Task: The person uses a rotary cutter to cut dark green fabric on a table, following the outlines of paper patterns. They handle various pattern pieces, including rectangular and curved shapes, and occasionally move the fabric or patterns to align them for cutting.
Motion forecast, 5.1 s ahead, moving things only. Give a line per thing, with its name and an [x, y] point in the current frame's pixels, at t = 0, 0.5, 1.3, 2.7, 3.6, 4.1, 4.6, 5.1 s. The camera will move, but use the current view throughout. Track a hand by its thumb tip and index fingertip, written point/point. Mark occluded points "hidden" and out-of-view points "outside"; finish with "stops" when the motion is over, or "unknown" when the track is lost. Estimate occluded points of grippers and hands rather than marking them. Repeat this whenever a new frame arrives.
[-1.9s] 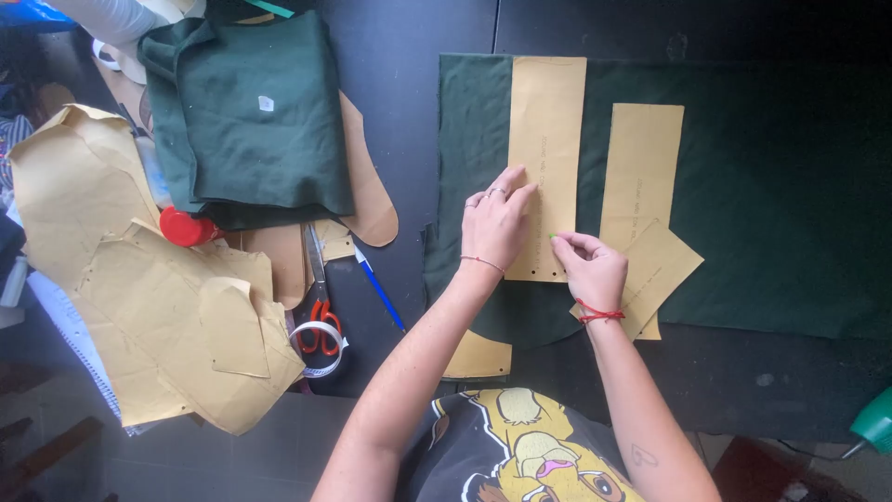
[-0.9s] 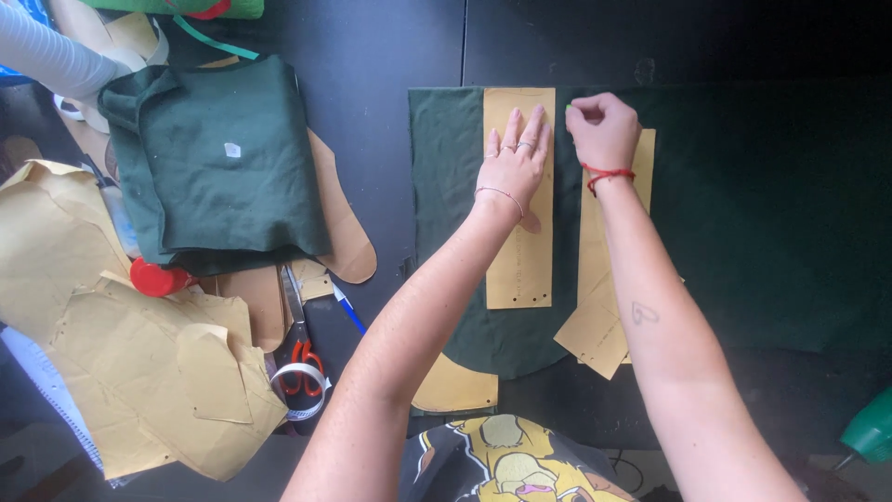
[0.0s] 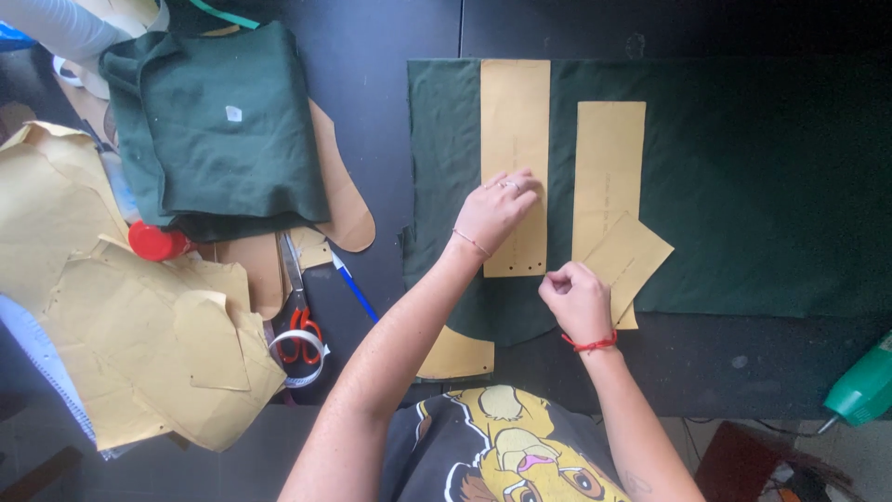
brown curved pattern piece: hidden hidden hidden hidden hidden hidden [118, 362] [96, 350]
stack of yellow paper patterns: [125, 300] [125, 300] [125, 300] [125, 300] [118, 334] [92, 330] [61, 331] [46, 341]
left hand: [533, 197]/[535, 198] [489, 266]/[497, 253] [433, 318]/[430, 315] [228, 415]/[184, 368] [205, 419]/[114, 402] [118, 427]/[96, 412] [73, 433]/[52, 434] [78, 428]/[61, 425]
right hand: [547, 283]/[549, 283] [494, 283]/[497, 274] [504, 310]/[501, 302] [273, 341]/[276, 317] [169, 351]/[163, 361] [189, 350]/[204, 330] [139, 384]/[137, 370] [90, 411]/[118, 354]

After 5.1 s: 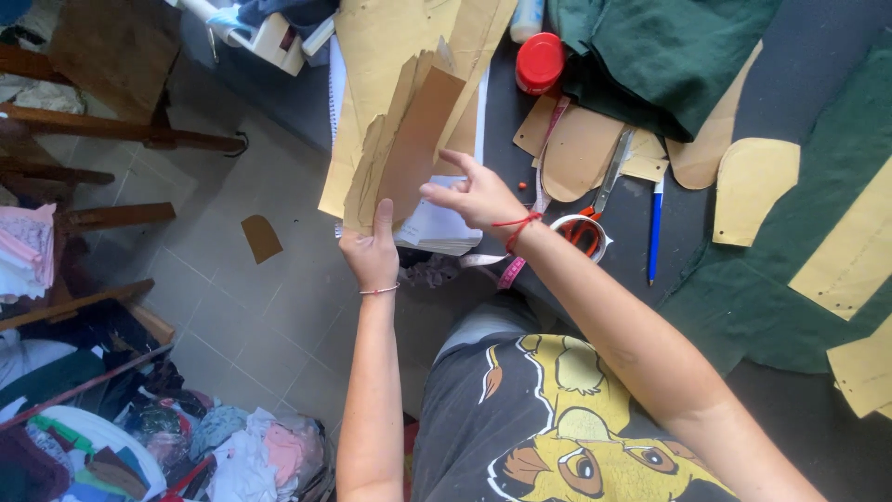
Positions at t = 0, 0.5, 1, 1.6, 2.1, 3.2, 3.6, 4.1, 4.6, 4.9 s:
brown curved pattern piece: [418, 139] [607, 224] [828, 354] [767, 330] [758, 328] [747, 320] stops
stack of yellow paper patterns: [383, 105] [474, 124] stops
small green chalk: hidden hidden hidden hidden hidden hidden hidden hidden [672, 324] [703, 307]
left hand: [389, 199]/[368, 187] [454, 238]/[467, 232] [709, 316]/[713, 331] [710, 311]/[685, 315] [709, 309]/[687, 313] [781, 354]/[808, 350] [774, 351]/[804, 352] [772, 348]/[793, 351] [753, 411]/[729, 378] [742, 415]/[731, 368]
right hand: [423, 191]/[441, 154] [618, 231]/[618, 231] [789, 362]/[784, 371] [803, 372]/[799, 372] [801, 368]/[799, 369] [873, 366]/[874, 357] [847, 332]/[854, 328] [811, 385]/[815, 381] [679, 327]/[678, 320] [677, 305]/[680, 301]

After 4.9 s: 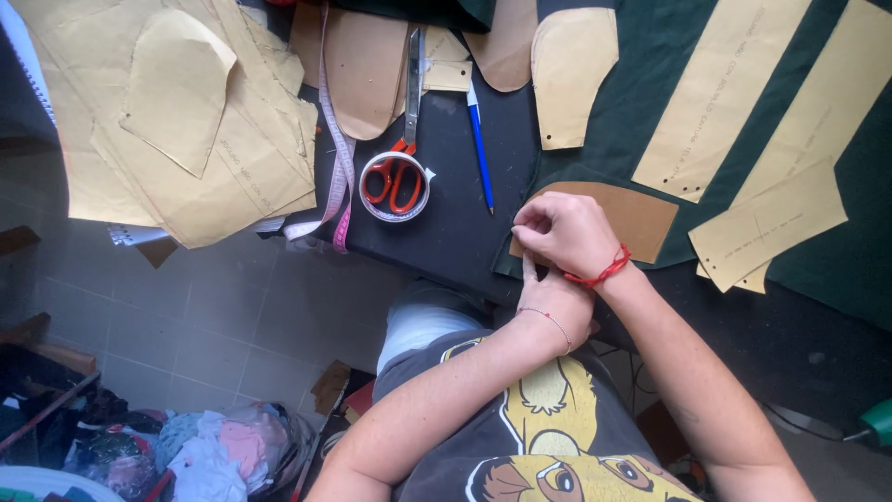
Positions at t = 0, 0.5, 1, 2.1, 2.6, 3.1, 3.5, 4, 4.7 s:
brown curved pattern piece: [610, 220] [610, 220] [610, 220] [610, 220] [610, 220] [610, 220] [610, 220] [610, 220] [885, 344]
small curved yellow pattern piece: [571, 74] [571, 74] [571, 74] [571, 74] [571, 74] [571, 74] [574, 79] [478, 65] [434, 108]
small green chalk: [540, 226] [589, 182] [691, 213] [574, 273] hidden hidden hidden [766, 334] [766, 334]
left hand: [593, 329]/[585, 281] [596, 327]/[595, 251] [573, 286]/[583, 233] [530, 250]/[566, 235] [593, 247]/[618, 231] [558, 249]/[621, 226] [586, 182]/[603, 177] [484, 165]/[462, 120] [614, 254]/[635, 259]
right hand: [516, 229]/[519, 224] [592, 188]/[598, 180] [692, 221]/[700, 213] [579, 283]/[582, 273] [596, 265]/[604, 258] [667, 277]/[673, 272] [767, 332]/[772, 336] [669, 269]/[696, 244] [833, 386]/[828, 406]

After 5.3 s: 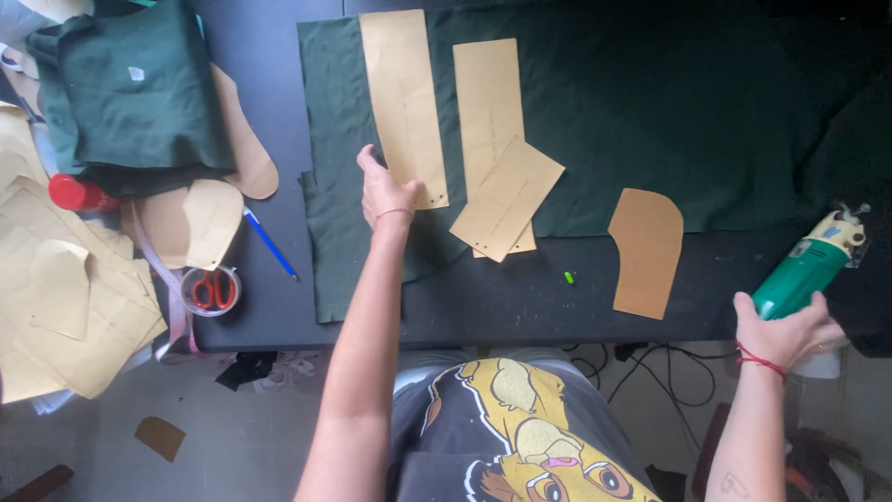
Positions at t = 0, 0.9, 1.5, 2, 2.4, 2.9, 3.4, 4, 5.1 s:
green electric rotary cutter: [806, 269] [729, 330] [482, 323] [472, 303] [458, 265] [517, 217] [479, 192] [403, 187] [333, 216]
long rectangular paper pattern: [404, 109] [540, 160] stops
left hand: [413, 184]/[369, 150] [429, 276]/[433, 279] [399, 293]/[402, 273] [395, 292]/[395, 274] [394, 293]/[394, 275] [392, 292]/[394, 278] [382, 287]/[387, 281] [381, 288]/[392, 279] [288, 325]/[289, 325]
right hand: [743, 297]/[818, 296] [740, 338]/[715, 305] [427, 350]/[465, 315] [393, 331]/[437, 306] [368, 295]/[416, 268] [482, 254]/[485, 209] [464, 231]/[450, 190] [395, 220]/[382, 192] [323, 244]/[293, 226]

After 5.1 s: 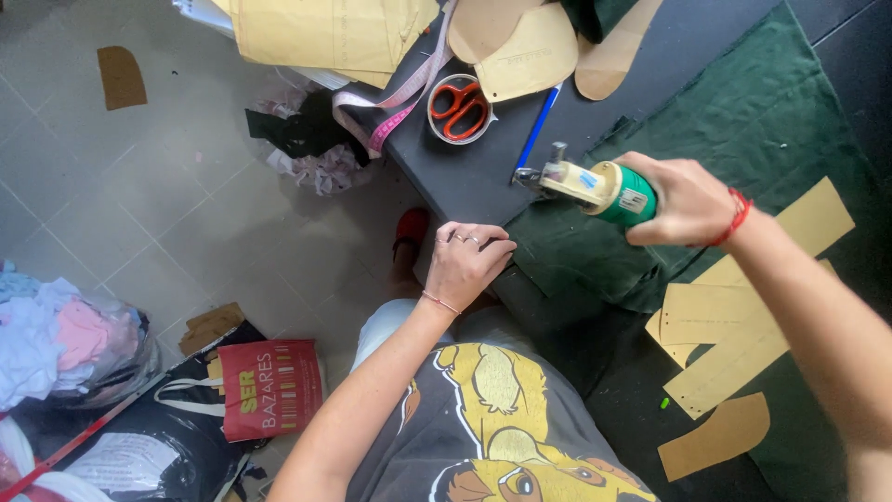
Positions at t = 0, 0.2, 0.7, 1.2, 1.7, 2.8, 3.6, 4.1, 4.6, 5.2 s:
green electric rotary cutter: [606, 191] [665, 273] [666, 345] [665, 333] [651, 311] [594, 273] [589, 301] [576, 280] [557, 254] [651, 326]
left hand: [508, 243]/[511, 247] [506, 249]/[514, 251] [536, 288]/[545, 290] [532, 296]/[553, 295] [536, 298]/[556, 297] [534, 311]/[543, 305] [504, 274]/[514, 266] [504, 273]/[513, 268] [498, 276]/[511, 270] [326, 211]/[332, 196]
right hand: [628, 234]/[607, 179] [664, 324]/[652, 260] [660, 388]/[669, 335] [666, 378]/[670, 327] [659, 356]/[657, 302] [621, 316]/[613, 266] [585, 346]/[595, 297] [572, 329]/[586, 283] [546, 296]/[563, 243] [601, 349]/[626, 328]

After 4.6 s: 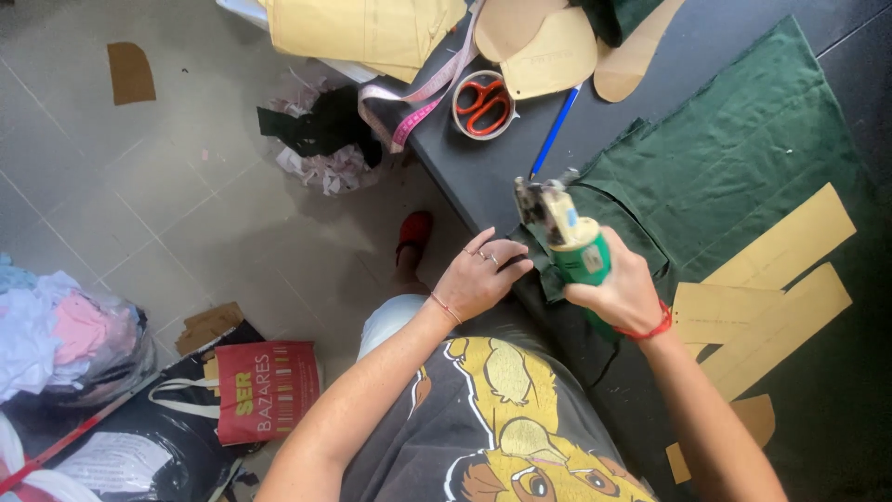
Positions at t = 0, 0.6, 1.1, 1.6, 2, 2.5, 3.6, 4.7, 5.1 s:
green electric rotary cutter: [574, 248] [666, 317] [710, 446] [756, 493] outside outside outside outside [664, 401]
long rectangular paper pattern: [769, 258] [769, 258] [769, 258] [769, 258] [769, 258] [769, 258] [769, 258] [810, 287] [820, 282]
short rectangular paper pattern: [725, 314] [725, 314] [725, 314] [725, 314] [725, 314] [725, 314] [725, 314] [770, 343] [775, 333]
small curved dark green fabric piece: [613, 234] [613, 234] [613, 234] [662, 271] [724, 355] [703, 344] outside stops
left hand: [516, 268]/[529, 263] [352, 201]/[359, 186] [545, 222]/[551, 194] [642, 270]/[624, 257] [777, 377]/[768, 369] [800, 352]/[802, 349] [724, 65]/[733, 75] [697, 339]/[713, 322] [674, 299]/[672, 294]
right hand: [564, 288]/[580, 237] [618, 339]/[642, 320] [667, 439]/[712, 464] unknown

